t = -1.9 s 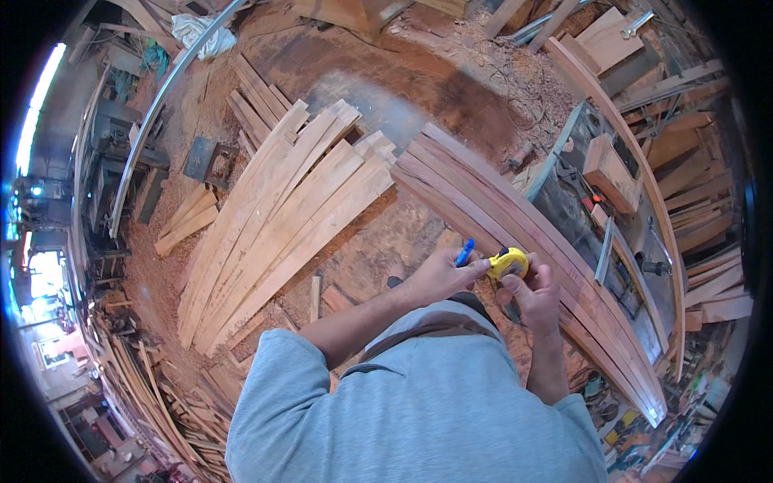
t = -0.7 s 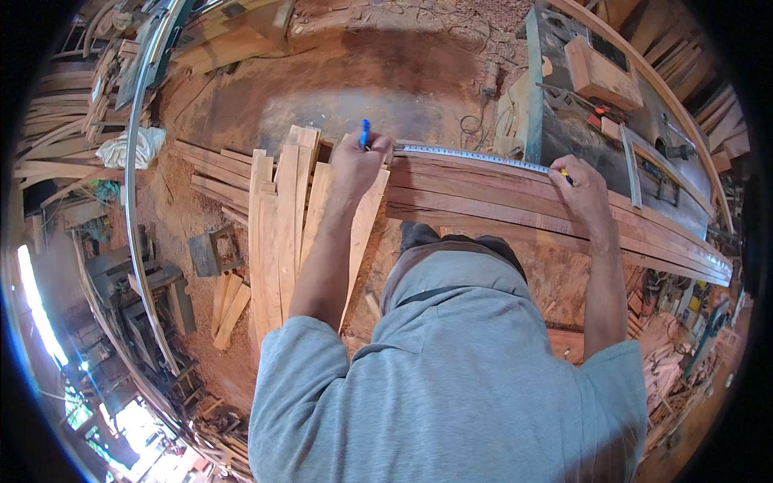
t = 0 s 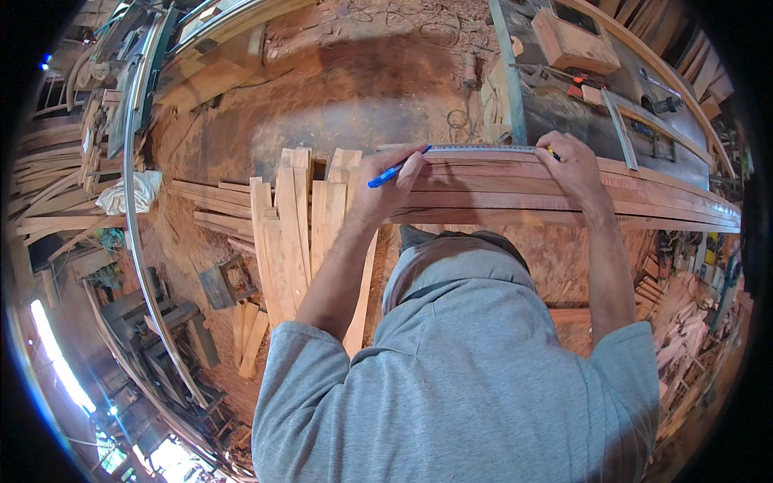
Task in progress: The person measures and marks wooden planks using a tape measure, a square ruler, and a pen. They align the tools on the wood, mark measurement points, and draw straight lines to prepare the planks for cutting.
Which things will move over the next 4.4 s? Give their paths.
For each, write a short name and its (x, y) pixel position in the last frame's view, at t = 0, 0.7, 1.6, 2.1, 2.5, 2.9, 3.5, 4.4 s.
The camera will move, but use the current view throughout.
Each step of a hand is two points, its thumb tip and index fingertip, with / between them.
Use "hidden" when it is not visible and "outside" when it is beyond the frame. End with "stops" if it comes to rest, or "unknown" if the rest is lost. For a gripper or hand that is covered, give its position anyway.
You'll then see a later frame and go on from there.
yellow tape measure: (552, 153) (552, 155) (553, 153) (554, 153) (557, 152) (557, 152) (556, 152) (569, 142)
blue pen: (394, 170) (397, 167) (399, 166) (341, 167) (351, 175) (366, 167) (368, 168) (332, 229)
left hand: (419, 158)/(423, 147) (419, 159)/(421, 150) (424, 160)/(425, 152) (360, 148)/(358, 138) (376, 158)/(378, 149) (390, 161)/(390, 152) (389, 161)/(391, 151) (331, 207)/(337, 192)
right hand: (541, 152)/(545, 150) (540, 152)/(545, 151) (540, 152)/(545, 151) (541, 150)/(545, 148) (542, 151)/(546, 149) (543, 151)/(546, 149) (543, 151)/(546, 149) (568, 135)/(575, 132)

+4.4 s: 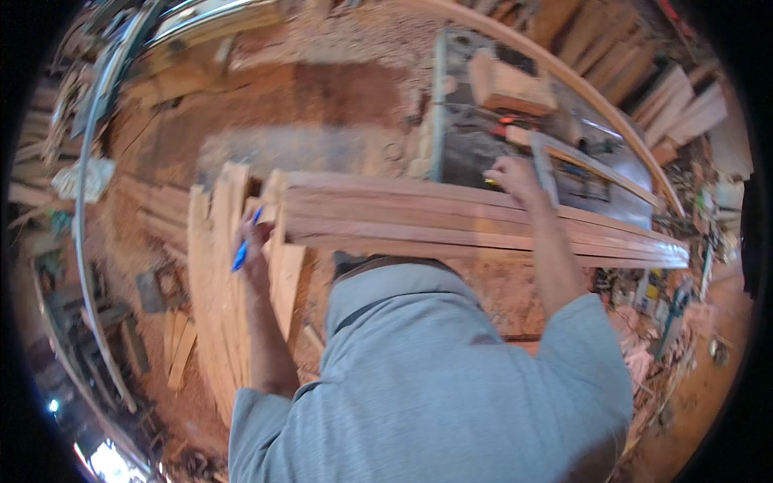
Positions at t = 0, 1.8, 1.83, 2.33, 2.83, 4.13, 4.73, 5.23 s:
yellow tape measure: (493, 180) (513, 180) stops
blue pen: (245, 244) (352, 268) (350, 267) (343, 260) (340, 260) (340, 259) (298, 250) (327, 208)
metal L-shaped square ruler: (542, 162) (397, 195) (397, 194) (389, 185) (387, 187) (387, 187) (384, 188) (381, 182)
left hand: (246, 223)/(255, 210) (373, 270)/(377, 267) (372, 270)/(377, 267) (365, 264)/(369, 260) (360, 265)/(364, 262) (359, 264)/(363, 258) (311, 234)/(311, 224) (338, 197)/(336, 180)
right hand: (489, 173)/(499, 171) (411, 259)/(418, 238) (405, 248)/(415, 225) (369, 171)/(379, 173) (366, 172)/(375, 173) stops

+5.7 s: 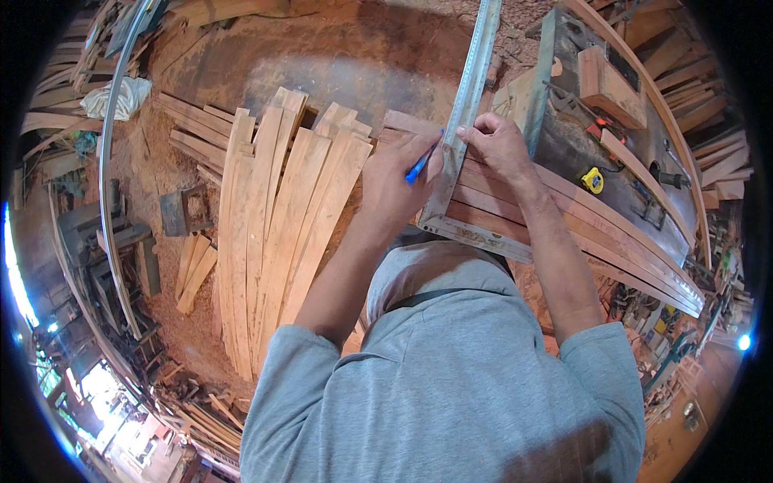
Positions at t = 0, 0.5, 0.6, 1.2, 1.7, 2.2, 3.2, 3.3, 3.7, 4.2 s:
blue pen: (422, 162) (408, 223) (404, 226) (403, 234) (421, 179) (411, 213) (376, 201) (370, 200) (355, 204) (355, 203)
metal L-shaped square ruler: (454, 145) (454, 147) (454, 146) (454, 148) (457, 144) (454, 152) (423, 139) (418, 137) (403, 132) (402, 130)
left hand: (441, 151)/(443, 135) (423, 214)/(425, 198) (421, 217)/(423, 202) (415, 225)/(421, 208) (436, 169)/(439, 152) (425, 221)/(428, 221) (400, 209)/(401, 209) (395, 207)/(396, 206) (382, 203)/(375, 182) (380, 202)/(372, 179)
right hand: (459, 130)/(472, 138) (459, 129)/(471, 137) (460, 130)/(471, 136) (461, 129)/(472, 136) (462, 129)/(470, 136) (464, 129)/(472, 137) (431, 116)/(440, 122) (426, 115)/(438, 120) (411, 111)/(424, 114) (410, 109)/(423, 113)

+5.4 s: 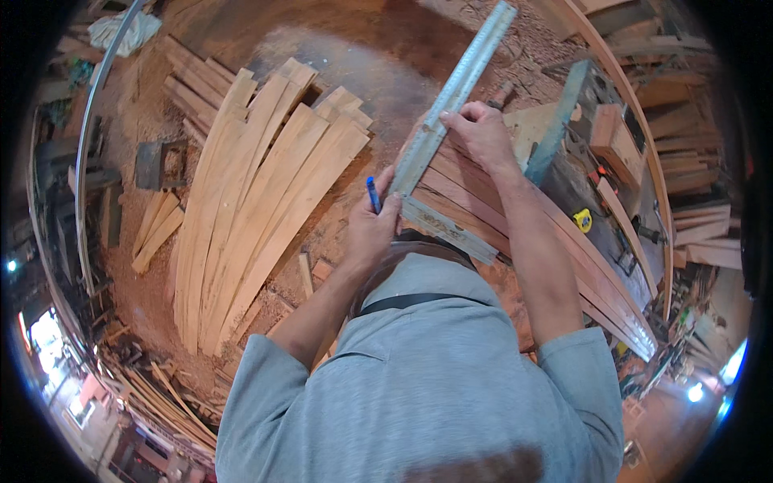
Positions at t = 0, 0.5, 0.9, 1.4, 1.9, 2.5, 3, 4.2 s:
blue pen: (373, 194) (362, 199) (348, 199) (344, 196) (344, 197) (343, 196) (480, 139) (612, 235)
metal L-shaped square ruler: (430, 133) (427, 132) (422, 120) (414, 124) (412, 110) (413, 105) (553, 85) (582, 160)
left hand: (398, 196)/(391, 173) (391, 197)/(383, 173) (376, 194)/(369, 167) (371, 192)/(364, 170) (371, 188)/(364, 162) (365, 184)/(361, 157) (505, 145)/(507, 135) (611, 250)/(610, 243)
right hand: (443, 114)/(450, 120) (469, 262)/(501, 207) (539, 293)/(566, 263) (543, 284)/(566, 238) (536, 283)/(554, 255) (534, 281)/(552, 254) (531, 281)/(549, 258) (592, 325)/(593, 327)

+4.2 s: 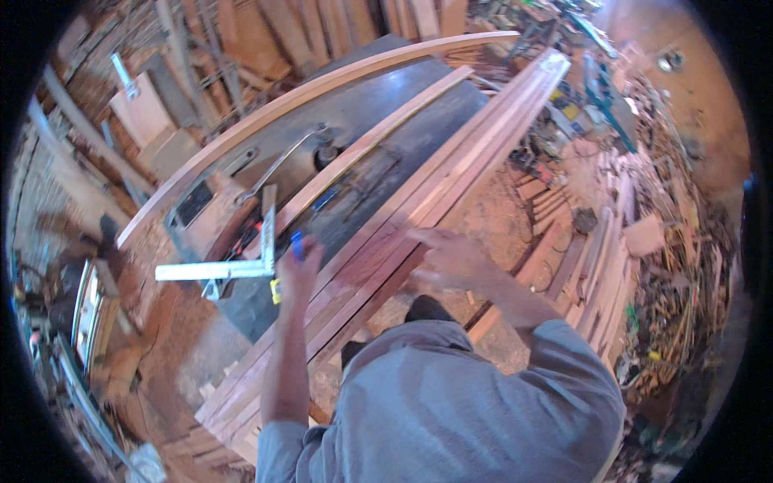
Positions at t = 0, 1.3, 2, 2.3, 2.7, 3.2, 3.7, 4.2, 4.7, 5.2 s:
blue pen: (298, 246) (495, 187) (495, 220) (488, 228) (475, 232) (478, 234) (480, 237) (479, 234) (477, 230) (474, 237)
metal bar clamp with blue handle: (353, 187) (466, 177) (480, 186) (471, 182) (462, 187) (460, 183) (470, 181) (471, 182) (471, 182) (477, 186)
left hand: (318, 246)/(314, 240) (493, 199)/(482, 197) (496, 213)/(485, 220) (495, 219)/(484, 223) (481, 225)/(474, 229) (486, 223)/(471, 224) (484, 222)/(476, 224) (484, 220)/(477, 222) (483, 216)/(476, 220) (480, 225)/(470, 224)
right hand: (421, 275)/(433, 263) (461, 170)/(469, 169) (454, 166)/(457, 161) (437, 150)/(444, 147) (433, 152)/(434, 140) (384, 157)/(393, 180) (390, 155)/(392, 188) (391, 163)/(396, 188) (403, 170)/(394, 186) (462, 172)/(424, 162)

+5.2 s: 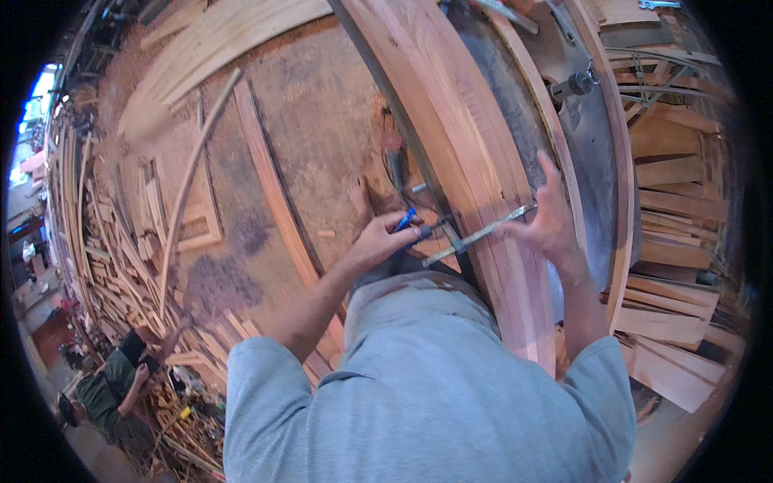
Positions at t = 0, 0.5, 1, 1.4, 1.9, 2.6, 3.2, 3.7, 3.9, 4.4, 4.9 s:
blue pen: (405, 220) (343, 211) (238, 170) (219, 122) (235, 0) outside outside outside outside outside outside
metal L-shaped square ruler: (505, 14) (505, 14) (505, 14) (505, 14) (505, 14) outside outside outside outside outside outside
metal bar clamp with blue handle: (478, 234) (495, 224) stops
left hand: (418, 232)/(422, 224) (363, 214)/(362, 218) (248, 177)/(247, 173) (230, 127)/(231, 124) (243, 8)/(245, 6) outside outside outside outside outside outside
right hand: (501, 226)/(531, 179) (501, 201)/(524, 161) (311, 98)/(337, 83) (428, 6)/outside (488, 24)/outside outside outside outside outside outside outside

